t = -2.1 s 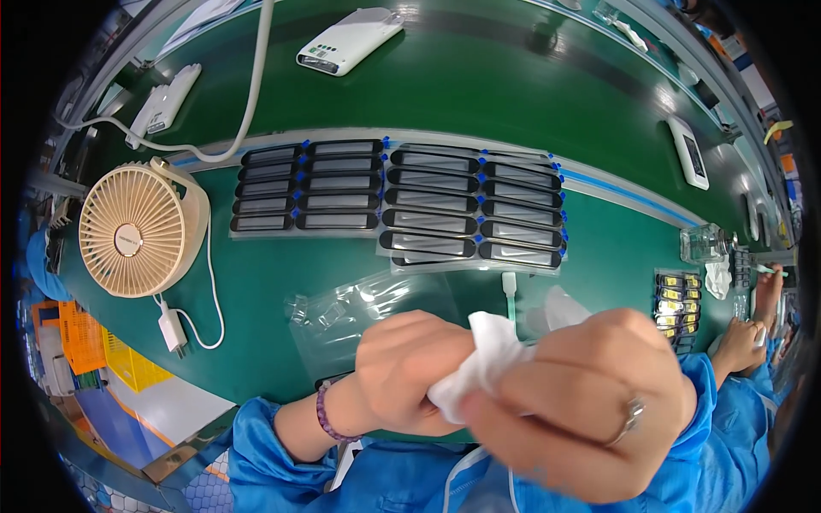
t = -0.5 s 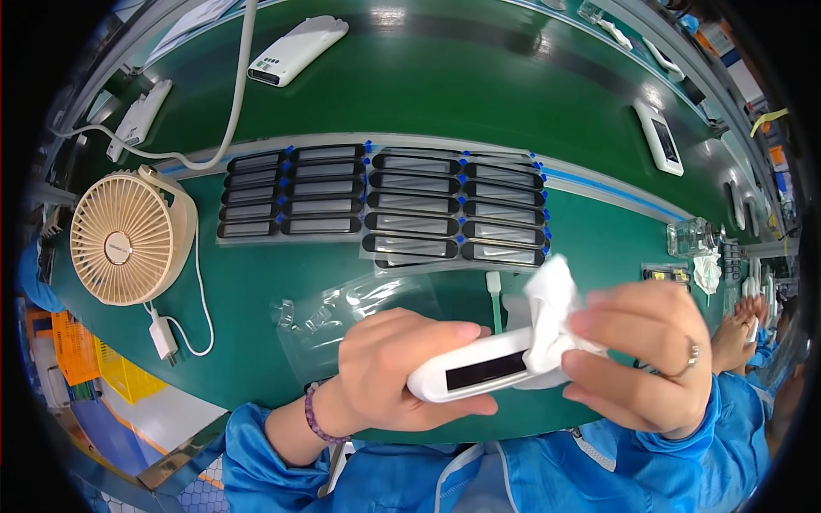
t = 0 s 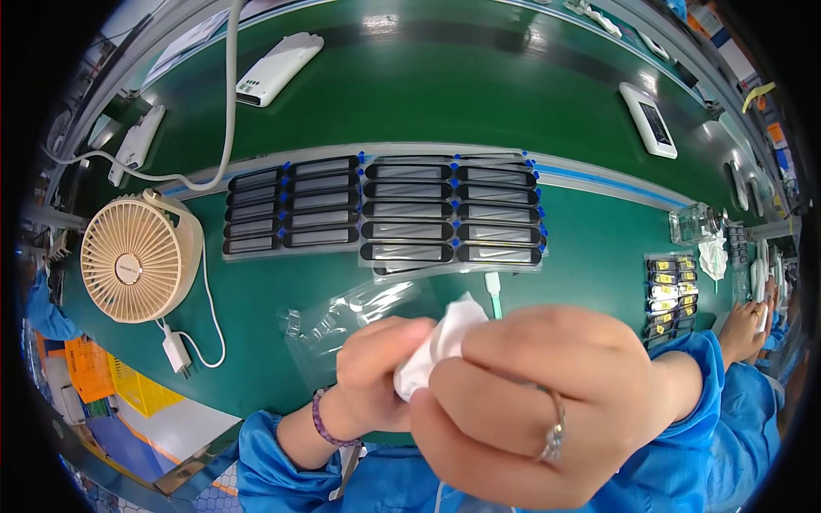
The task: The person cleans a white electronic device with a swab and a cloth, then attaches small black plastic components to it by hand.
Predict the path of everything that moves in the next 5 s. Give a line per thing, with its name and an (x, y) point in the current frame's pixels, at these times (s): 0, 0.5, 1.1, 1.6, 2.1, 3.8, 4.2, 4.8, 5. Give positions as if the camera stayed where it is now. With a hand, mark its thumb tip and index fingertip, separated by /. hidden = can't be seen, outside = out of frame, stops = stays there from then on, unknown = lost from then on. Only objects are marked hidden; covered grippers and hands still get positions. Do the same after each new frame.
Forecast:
white cleaning cloth: (439, 344) (597, 347) hidden hidden hidden hidden hidden (634, 422) (630, 406)
left hand: (477, 389)/(433, 309) (508, 418)/(470, 314) (231, 449)/(205, 455) unknown
right hand: (468, 412)/(435, 407) (597, 399)/(601, 376) (370, 370)/(383, 338) (407, 301)/(410, 267) (370, 269)/(376, 243) unknown

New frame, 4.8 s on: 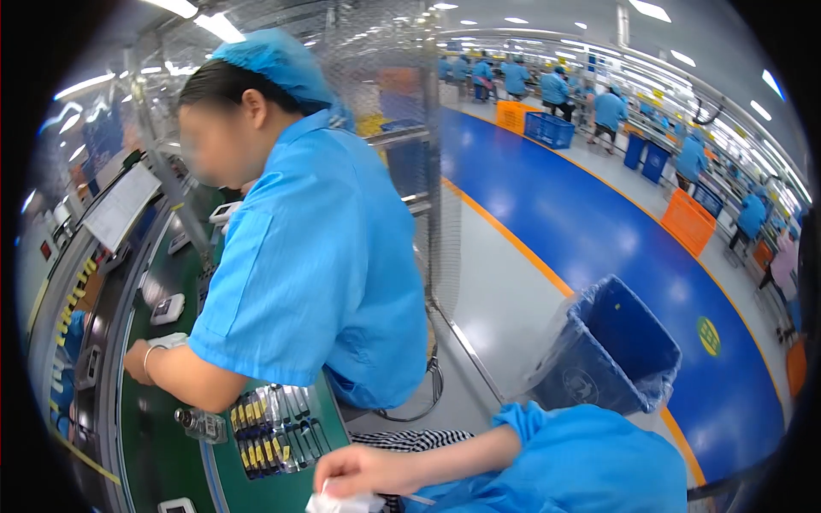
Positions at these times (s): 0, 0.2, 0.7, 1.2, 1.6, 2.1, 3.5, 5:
white cleaning cloth: (344, 503) (345, 475) hidden hidden hidden hidden (290, 507) (283, 507)
right hand: (327, 492)/(318, 492) (331, 455)/(319, 459) (249, 485)/(251, 497) outside (246, 503)/(246, 497) (267, 491)/(260, 486) (290, 503)/(277, 505) outside

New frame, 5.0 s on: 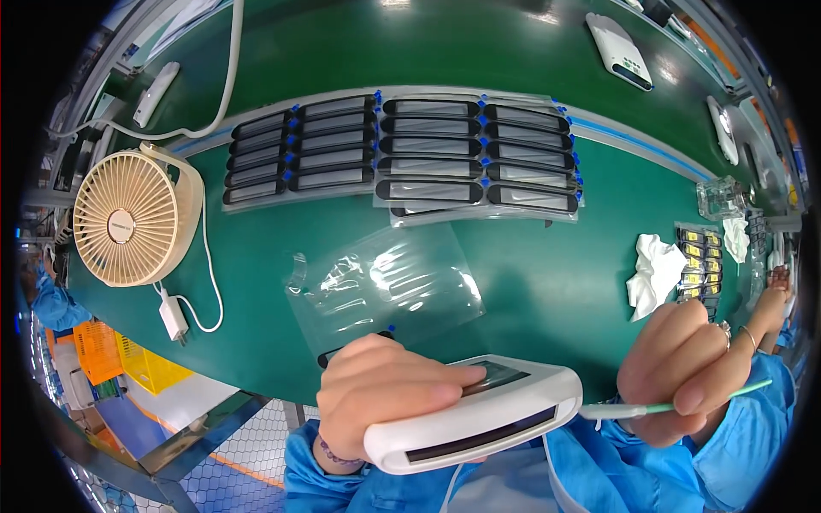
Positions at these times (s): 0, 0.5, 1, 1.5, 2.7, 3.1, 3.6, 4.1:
white electronic device with screen: (477, 416) (490, 415) (493, 421) (532, 390) (517, 309) stops
green swab with white tip: (667, 407) (657, 421) (654, 430) (720, 349) (638, 291) stops
black oblong plastic frame: (336, 353) (336, 353) (336, 353) (336, 353) (350, 377) (347, 395) (347, 421) hidden
clear plastic backing sheet: (387, 289) (387, 289) (387, 289) (387, 289) (381, 306) (343, 355) (381, 329) (390, 310)
left hand: (483, 434)/(454, 387) (492, 436)/(456, 386) (487, 437)/(454, 396) (522, 425)/(537, 428) (325, 351)/(336, 319) (316, 377)/(295, 323) (320, 394)/(296, 299) (329, 313)/(318, 278)
right hand: (654, 445)/(676, 402) (607, 457)/(643, 424) (599, 460)/(636, 433) (698, 331)/(710, 324) (375, 381)/(371, 354) (377, 382)/(378, 356) (383, 417)/(392, 413) (380, 426)/(394, 435)

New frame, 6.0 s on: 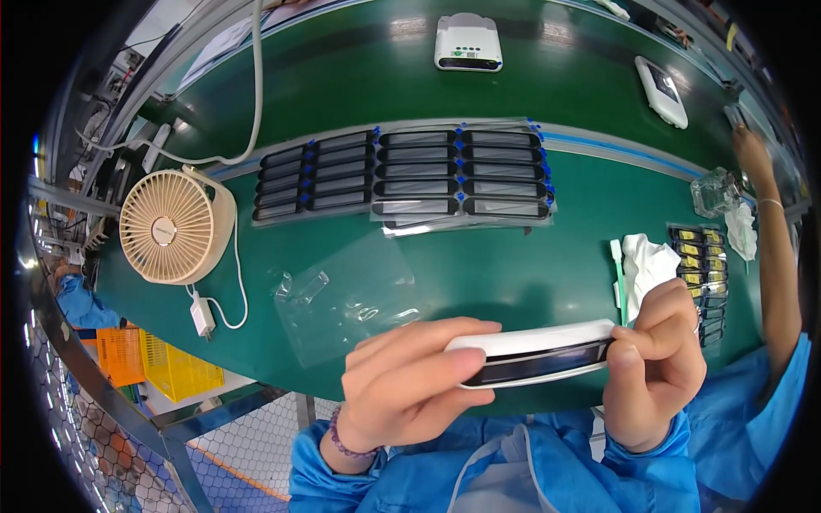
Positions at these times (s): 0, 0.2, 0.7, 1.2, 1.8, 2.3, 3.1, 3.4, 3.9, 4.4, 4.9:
white electronic device with screen: (532, 354) (525, 362) (525, 365) (524, 369) (523, 367) (514, 359) (531, 377) stops
black oblong plastic frame: (536, 364) (531, 373) (535, 383) (528, 382) (526, 379) (515, 367) (535, 394) stops
narrow clear film strip: hidden hidden hidden (498, 442) (473, 443) (453, 442) (400, 427) hidden hidden hidden (411, 446)
left hand: (499, 391)/(479, 345) (493, 398)/(473, 366) (495, 403)/(467, 375) (493, 404)/(463, 369) (493, 396)/(462, 368) (482, 387)/(448, 354) (434, 419)/(458, 374) (460, 396)/(459, 379) (469, 392)/(468, 381) (465, 390)/(465, 376) (484, 421)/(456, 391)
right hand: (588, 351)/(611, 344) (577, 361)/(604, 354) (518, 401)/(523, 403) (406, 468)/(415, 479) (416, 486)/(400, 496) (513, 466)/(522, 478) (556, 406)/(599, 373) (559, 406)/(601, 376) (559, 407)/(602, 378) (561, 409)/(608, 368) (627, 299)/(644, 288)

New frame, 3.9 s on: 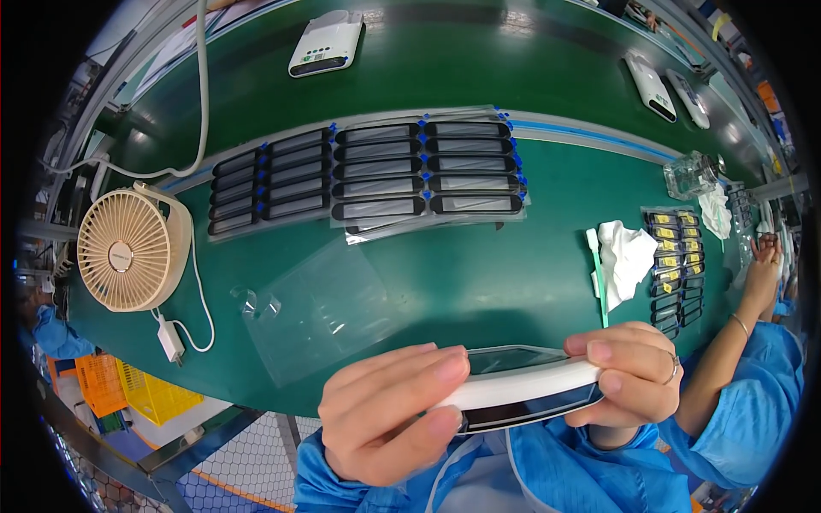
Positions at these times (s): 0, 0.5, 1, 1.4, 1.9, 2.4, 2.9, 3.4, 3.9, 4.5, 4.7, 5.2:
white electronic device with screen: (520, 389) (519, 385) (521, 390) (525, 392) (520, 389) (537, 389) (519, 386) (508, 388) (505, 393) (502, 397) (500, 398) (507, 400)
green swab with white tip: (600, 278) (600, 278) (600, 278) (600, 278) (630, 269) (738, 397) (678, 407) (665, 377) (712, 422) (713, 405) (718, 428) (676, 457)
black oblong plastic frame: (526, 409) (526, 406) (525, 411) (530, 412) (522, 406) (542, 409) (519, 406) (510, 400) (505, 404) (502, 409) (501, 410) (502, 416)
narrow clear film strip: hidden hidden (404, 475) (410, 476) (399, 468) (420, 475) (409, 468) (381, 480) hidden hidden hidden (393, 484)
left hand: (457, 411)/(457, 406) (453, 410)/(454, 401) (475, 437)/(445, 416) (477, 436)/(447, 419) (472, 427)/(442, 411) (480, 432)/(455, 416) (470, 430)/(444, 417) (470, 425)/(428, 410) (453, 427)/(411, 412) (448, 440)/(408, 418) (448, 442)/(409, 420) (454, 431)/(417, 423)
right hand: (550, 413)/(596, 385) (553, 414)/(601, 374) (610, 293)/(627, 280) (604, 280)/(607, 257) (613, 265)/(617, 257) (724, 414)/(724, 363) (617, 410)/(640, 400) (666, 393)/(622, 316) (677, 406)/(664, 391) (691, 366)/(664, 379) (698, 405)/(662, 384) (675, 439)/(609, 439)

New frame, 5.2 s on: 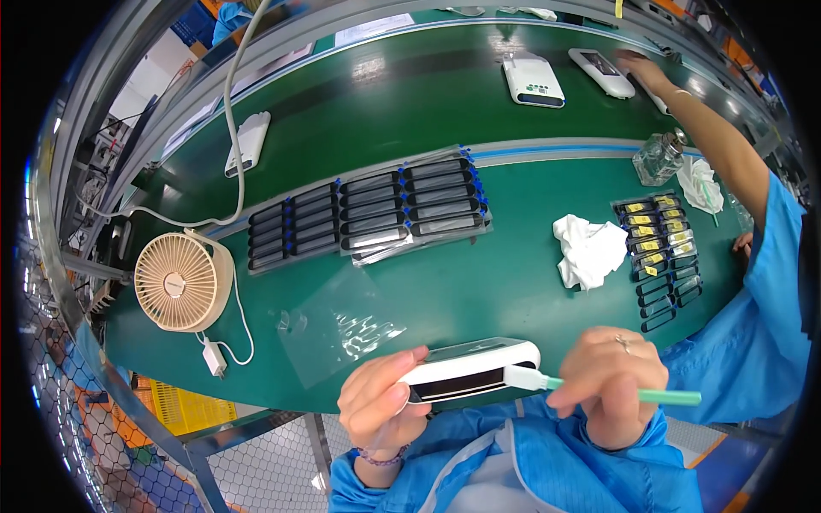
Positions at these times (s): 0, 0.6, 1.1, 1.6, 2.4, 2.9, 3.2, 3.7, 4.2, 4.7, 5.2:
white electronic device with screen: (470, 369) (467, 371) (464, 371) (469, 372) (466, 370) (465, 369) (445, 379) (461, 363) (347, 103) (325, 98) (325, 98)
white cleaning cloth: (590, 250) (590, 250) (590, 250) (590, 250) (590, 250) (590, 250) (590, 250) (590, 250) (590, 250) (542, 263) (559, 255)
green swab with white tip: (603, 391) (562, 336) (612, 369) (638, 346) (626, 375) (534, 341) (508, 357) (568, 308) (566, 277) hidden hidden
black oblong plastic frame: (467, 383) (469, 384) (465, 384) (472, 385) (470, 383) (468, 381) (449, 391) (475, 369) (376, 204) (325, 121) (325, 121)
right hand: (617, 383)/(556, 393) (532, 382)/(534, 318) (608, 360)/(569, 364) (646, 334)/(595, 337) (627, 376)/(580, 365) (492, 387)/(499, 321) (472, 395)/(471, 347) (540, 338)/(549, 282) (571, 293)/(559, 251) (551, 305)/(555, 254) (579, 289)/(585, 244)

